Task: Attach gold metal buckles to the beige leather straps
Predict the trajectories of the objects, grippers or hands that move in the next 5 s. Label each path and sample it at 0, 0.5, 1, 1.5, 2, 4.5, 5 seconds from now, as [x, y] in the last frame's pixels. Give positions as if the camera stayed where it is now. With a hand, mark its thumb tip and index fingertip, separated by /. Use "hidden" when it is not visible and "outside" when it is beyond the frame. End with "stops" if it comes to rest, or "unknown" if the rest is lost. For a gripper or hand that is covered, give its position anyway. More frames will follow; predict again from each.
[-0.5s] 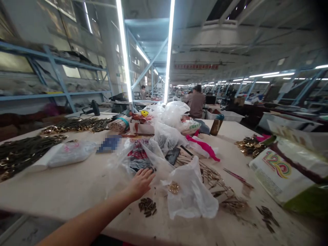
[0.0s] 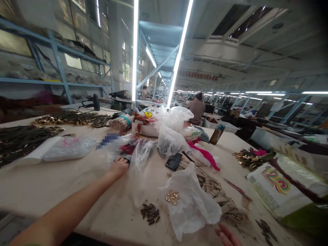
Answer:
white plastic bag with gold buckles: [189, 201] [188, 200] [171, 183] [156, 166] stops
pile of beige leather straps: [215, 191] [215, 191] [215, 191] [215, 191] [202, 182] [196, 177] [196, 177]
left hand: [126, 165]/[128, 169] [152, 192]/[158, 188] [158, 175]/[159, 175] [152, 172]/[152, 160] [180, 207]/[187, 198] [251, 227]/[255, 222] [191, 192]/[192, 191]

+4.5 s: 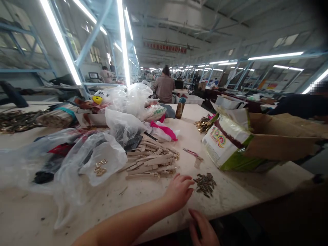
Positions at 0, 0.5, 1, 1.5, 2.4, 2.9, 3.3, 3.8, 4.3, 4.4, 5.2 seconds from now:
beige leather strap: hidden [143, 172] [135, 205] [113, 236] [118, 245] [118, 241] outside [119, 240] [125, 244] [124, 244] outside
left hand: [192, 190]/[195, 184] [144, 177]/[146, 176] [130, 205]/[133, 206] outside/[120, 228] outside outside outside outside/[128, 233] outside/[125, 245] outside/[126, 245] outside
right hand: [191, 224]/[186, 213] [178, 198]/[173, 194] [141, 211]/[143, 201] [124, 241]/[126, 222] [138, 237]/[142, 224] [128, 245]/[127, 224] [132, 236]/[129, 231] [127, 240]/[126, 235] outside/[124, 242] outside/[126, 242] outside

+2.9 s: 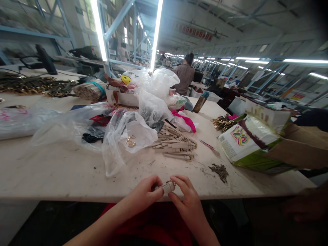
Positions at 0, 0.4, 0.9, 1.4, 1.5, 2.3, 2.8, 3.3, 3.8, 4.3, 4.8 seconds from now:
beige leather strap: [164, 189] [164, 192] [164, 189] [167, 193] [167, 193] [162, 214] [148, 182] [156, 171] stops
beige leather strap: hidden hidden hidden hidden hidden hidden hidden hidden [170, 150] [169, 159] [170, 187]
left hand: [162, 190]/[160, 193] [160, 194]/[159, 197] [167, 195]/[170, 186] [164, 197]/[166, 194] [165, 197]/[166, 194] [167, 223]/[166, 222] [151, 187]/[152, 182] [152, 177]/[156, 161] [166, 154]/[163, 151] [169, 162]/[167, 164] [172, 193]/[172, 197]
right hand: [172, 192]/[170, 180] [179, 187]/[173, 183] [174, 188]/[168, 187] [168, 193]/[166, 191] [169, 192]/[167, 191] [169, 216]/[168, 215] [227, 196]/[227, 198] [193, 185]/[192, 178] [189, 180]/[186, 177] [190, 172]/[186, 169] [183, 184]/[182, 181]

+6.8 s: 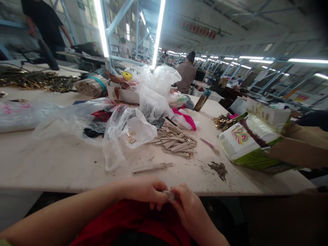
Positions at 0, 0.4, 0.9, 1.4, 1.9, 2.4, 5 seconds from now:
beige leather strap: [166, 195] [164, 195] [170, 201] [166, 201] [165, 198] [163, 201] [172, 196]
left hand: [164, 202]/[163, 209] [164, 203]/[161, 204] [175, 207]/[168, 211] [184, 213]/[171, 210] [182, 191]/[175, 203] [181, 205]/[175, 200] [174, 201]/[166, 213]
right hand: [174, 196]/[172, 195] [173, 201]/[177, 202] [171, 209]/[176, 210] [188, 203]/[187, 199] [193, 191]/[185, 190] [189, 181]/[182, 185] [184, 185]/[174, 189]

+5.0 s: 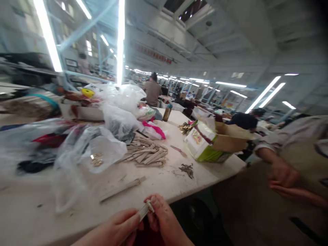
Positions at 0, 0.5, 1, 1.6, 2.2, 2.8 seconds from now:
beige leather strap: [142, 213] [138, 219] [133, 217] [139, 219] [135, 223] [140, 220]
left hand: [143, 217]/[139, 235] [136, 221]/[137, 205] [133, 221]/[135, 225] [137, 223]/[135, 231] [142, 223]/[142, 229] [151, 215]/[141, 228]
right hand: [153, 196]/[146, 204] [147, 210]/[138, 216] [142, 213]/[137, 218] [141, 217]/[140, 218] [140, 231]/[139, 214] [149, 211]/[150, 210]

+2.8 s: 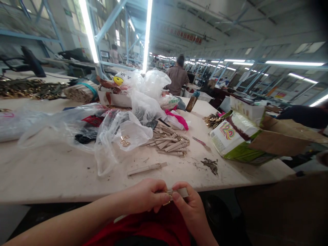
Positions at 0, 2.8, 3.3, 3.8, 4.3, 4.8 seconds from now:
beige leather strap: [163, 197] hidden hidden [145, 160] [152, 160] [152, 160]

